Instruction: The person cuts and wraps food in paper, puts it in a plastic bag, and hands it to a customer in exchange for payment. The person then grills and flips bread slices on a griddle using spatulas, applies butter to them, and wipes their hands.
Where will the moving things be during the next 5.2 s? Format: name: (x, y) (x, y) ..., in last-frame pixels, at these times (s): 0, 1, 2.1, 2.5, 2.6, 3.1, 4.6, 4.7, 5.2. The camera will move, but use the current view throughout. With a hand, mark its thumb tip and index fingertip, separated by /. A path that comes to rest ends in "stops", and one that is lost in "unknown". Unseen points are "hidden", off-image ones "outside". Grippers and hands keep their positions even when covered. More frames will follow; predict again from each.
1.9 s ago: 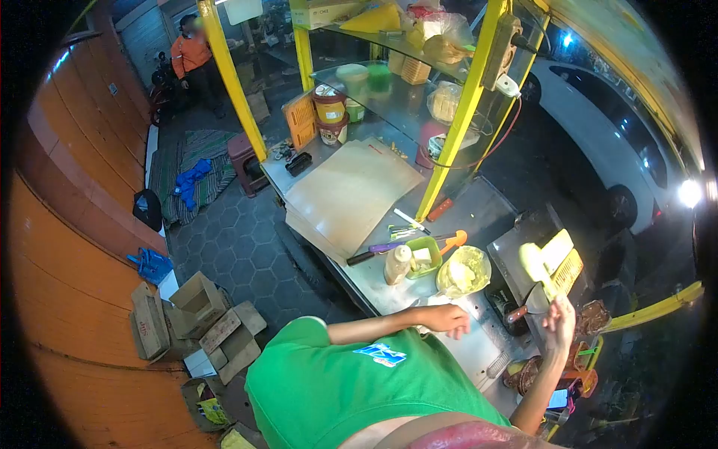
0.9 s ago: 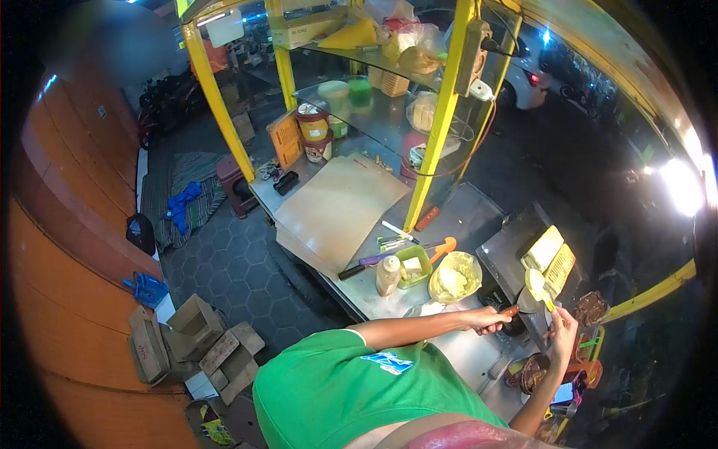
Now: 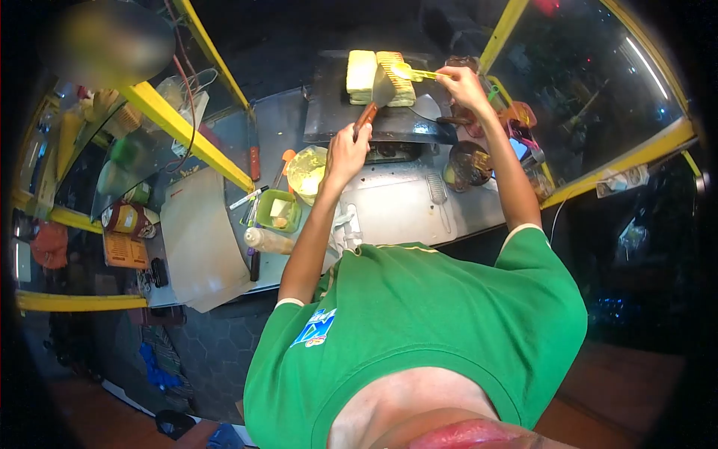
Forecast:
metal spatula with reddish wooden handle: (376, 99) (370, 92) (361, 94) (353, 83) (368, 84) (383, 78) (406, 83) (406, 79) (405, 73)
metal spatula with dark handle: (432, 111) hidden (435, 112) (444, 100) (433, 91) (427, 91) (453, 82) (452, 75) (430, 96)
sliced bread loaf with grill marks: (396, 81) (396, 81) (396, 81) (396, 81) (396, 81) (401, 80) (417, 84) (420, 82) (412, 81)
yellow plastic butter spreader: (413, 73) (409, 88) hidden hidden hidden hidden hidden hidden hidden
left hand: (369, 125)/(366, 139) (344, 107)/(346, 124) (347, 113)/(344, 129) (343, 102)/(338, 120) (360, 103)/(350, 116) (375, 91)/(357, 102) (389, 96)/(377, 110) (388, 93)/(380, 107) (388, 84)/(376, 99)
right hand: (439, 77)/(436, 75) (423, 91)/(423, 85) (457, 119)/(462, 117) (453, 108)/(452, 104) (439, 111)/(439, 102) (435, 88)/(431, 92) (465, 82)/(461, 82) (464, 74)/(460, 73) (450, 79)/(447, 84)

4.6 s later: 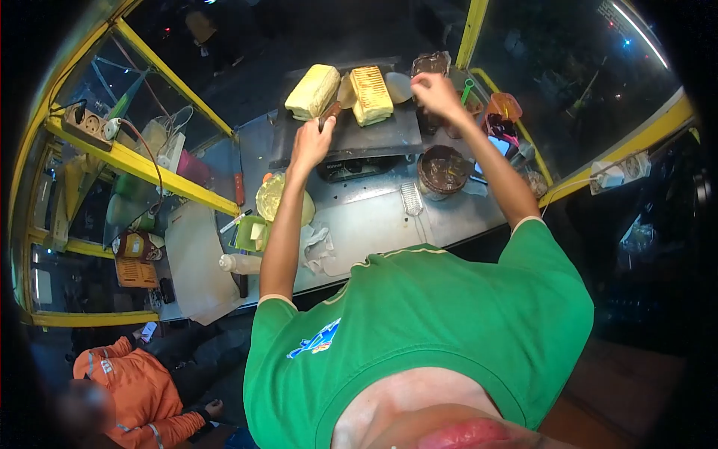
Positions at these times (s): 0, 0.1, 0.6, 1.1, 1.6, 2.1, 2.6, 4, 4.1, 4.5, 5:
metal spatula with reddish wooden handle: (341, 101) (342, 97) (335, 92) (349, 98) (287, 139) (276, 172) (291, 175) (327, 106) (331, 105) (325, 106) (315, 93)
metal spatula with dark handle: (404, 86) (398, 80) (391, 103) (403, 95) (380, 88) (372, 88) (373, 90) (408, 105) (404, 104) (398, 95) (399, 84)
sliced bread loaf with grill marks: (370, 94) (372, 92) (369, 92) (378, 91) (359, 84) stops
left hand: (331, 117)/(325, 132) (331, 113)/(329, 127) (325, 106)/(321, 122) (337, 117)/(333, 128) (268, 169)/(282, 181) (257, 215)/(276, 222) (273, 220)/(295, 224) (326, 118)/(316, 129) (331, 118)/(318, 129) (327, 108)/(314, 118) (304, 112)/(303, 127)
right hand: (415, 84)/(413, 84) (408, 76)/(407, 75) (409, 82)/(407, 88) (413, 81)/(409, 86) (386, 73)/(385, 78) (378, 75)/(376, 80) (378, 79)/(378, 85) (416, 116)/(417, 112) (410, 117)/(411, 113) (404, 105)/(405, 101) (406, 94)/(405, 88)

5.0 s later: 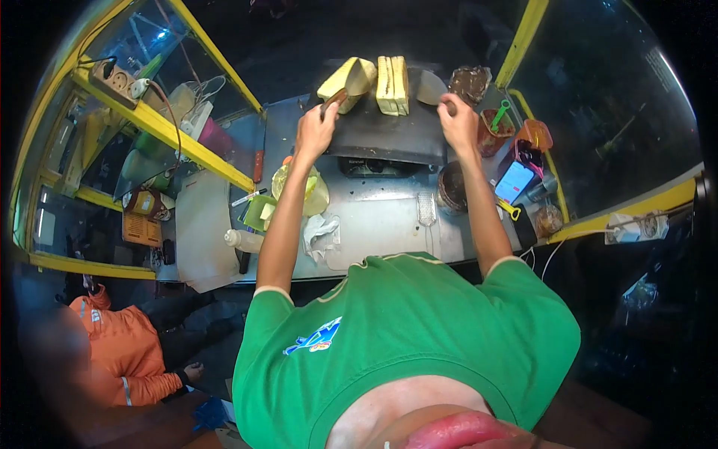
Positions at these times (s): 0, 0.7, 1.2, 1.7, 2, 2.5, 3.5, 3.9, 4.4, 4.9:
metal spatula with reddish wooden handle: (349, 86) (346, 110) (333, 109) (317, 110) (303, 103) (297, 87) (341, 102) (332, 137) (352, 142) (352, 142)
metal spatula with dark handle: (435, 93) (390, 101) (389, 123) (380, 116) (388, 122) (367, 61) (412, 95) (429, 125) (422, 125) (422, 125)
pale sliced bread loaf: (343, 83) (368, 90) (365, 98) (353, 98) (342, 102) (344, 83) (366, 87) (358, 90) stops
left hand: (334, 104)/(332, 118) (337, 129)/(332, 140) (321, 140)/(316, 149) (303, 133)/(304, 147) (291, 121)/(294, 135) (284, 110)/(291, 123) (337, 122)/(332, 131) (324, 162)/(338, 172) (315, 234)/(323, 241) (304, 215)/(284, 208)
right hand: (440, 104)/(441, 98) (387, 123)/(390, 115) (404, 111)/(400, 115) (391, 104)/(389, 108) (401, 105)/(400, 111) (385, 86)/(380, 78) (411, 117)/(412, 108) (447, 126)/(445, 128) (318, 199)/(310, 185) (278, 189)/(275, 184)

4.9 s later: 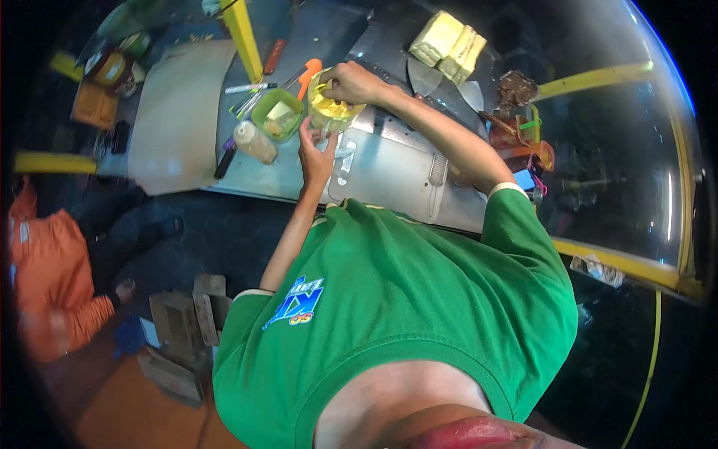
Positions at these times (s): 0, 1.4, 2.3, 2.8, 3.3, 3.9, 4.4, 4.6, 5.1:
metal spatula with reddish wooden handle: (422, 81) (422, 81) (449, 107) (439, 100) (435, 95) (436, 70) (442, 67) (446, 70) (462, 64)
metal spatula with dark handle: (477, 104) (477, 104) (477, 104) (477, 104) (477, 104) (480, 104) (480, 104) (494, 98) (500, 85)
yellow plastic butter spreader: (329, 88) (483, 92) (481, 97) (492, 96) (373, 106) hidden hidden hidden hidden
left hand: (339, 133)/(314, 116) (385, 125)/(396, 133) (443, 139)/(427, 143) (434, 129)/(423, 138) (426, 136)/(424, 149) (427, 100)/(411, 102) (435, 96)/(417, 97) (443, 95)/(424, 95) (467, 83)/(442, 82)
right hand: (327, 93)/(321, 86) (490, 120)/(478, 112) (492, 117)/(491, 108) (504, 119)/(503, 111) (398, 113)/(392, 95) (506, 127)/(513, 123) (501, 123)/(498, 118) (504, 120)/(507, 113) (511, 100)/(512, 93)

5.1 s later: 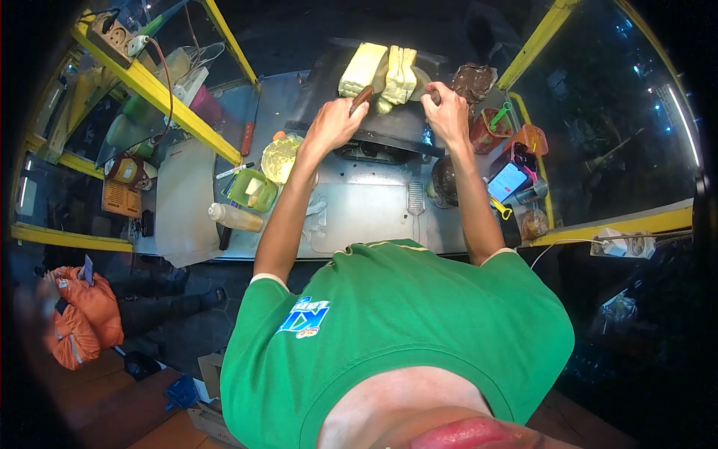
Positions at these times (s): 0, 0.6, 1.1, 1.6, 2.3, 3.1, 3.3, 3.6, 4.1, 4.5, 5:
metal spatula with reddish wooden handle: (372, 88) (372, 107) (347, 128) stops
metal spatula with dark handle: (424, 86) (421, 100) (427, 117) (422, 127) stops
crumpled white wiping cloth: (315, 213) (315, 213) (315, 213) (296, 218) (297, 223) (300, 281) (294, 280) (246, 275) (303, 296) (277, 298) (292, 275)
left hand: (367, 105)/(351, 115) (377, 138)/(367, 142) (331, 151)/(351, 160) (314, 211)/(306, 196) (286, 229)/(289, 226) (285, 282)/(292, 270) (278, 283)/(283, 274) (251, 291)/(253, 281) (302, 321)/(295, 294) (290, 289)/(293, 278) (289, 266)/(303, 252)
right hand: (428, 97)/(430, 89) (415, 122)/(419, 107) (438, 120)/(439, 121) (467, 82)/(486, 43) (304, 232)/(304, 211) (298, 290)/(286, 276) (290, 289)/(281, 269) (294, 293)/(284, 270) (307, 258)/(280, 214) (261, 317)/(246, 254) (287, 272)/(265, 243)

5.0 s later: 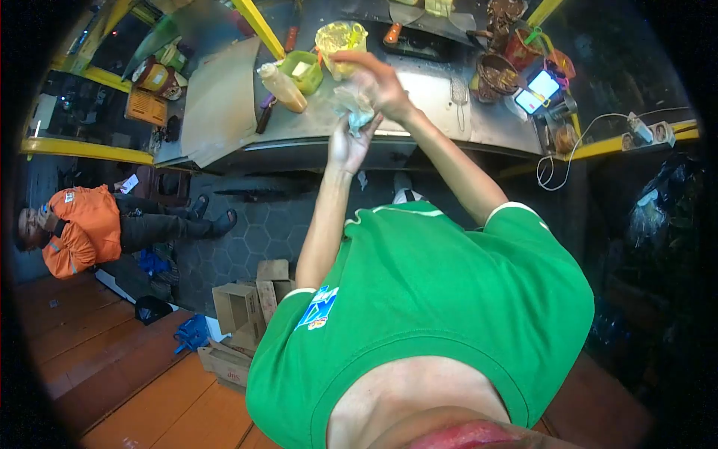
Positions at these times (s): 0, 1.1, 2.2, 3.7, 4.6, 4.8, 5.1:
metal spatula with reddish wooden handle: (401, 18) (401, 18) outside outside outside outside outside
metal spatula with dark handle: (468, 26) (468, 26) (463, 14) outside (489, 28) outside outside
sliced bread loaf with grill marks: (439, 6) (439, 6) (439, 6) outside (451, 5) outside outside
crumpled white wiping cloth: (356, 109) (365, 104) (379, 69) stops
left hand: (348, 112)/(363, 100) (368, 113)/(360, 97) outside outside outside/(408, 9) (430, 0)/(417, 9) (443, 1)/(427, 7)
right hand: (368, 70)/(343, 53) (400, 61)/(397, 56) (477, 8)/(472, 11) outside (506, 24)/(501, 26) (490, 6)/(490, 2) (480, 3)/outside

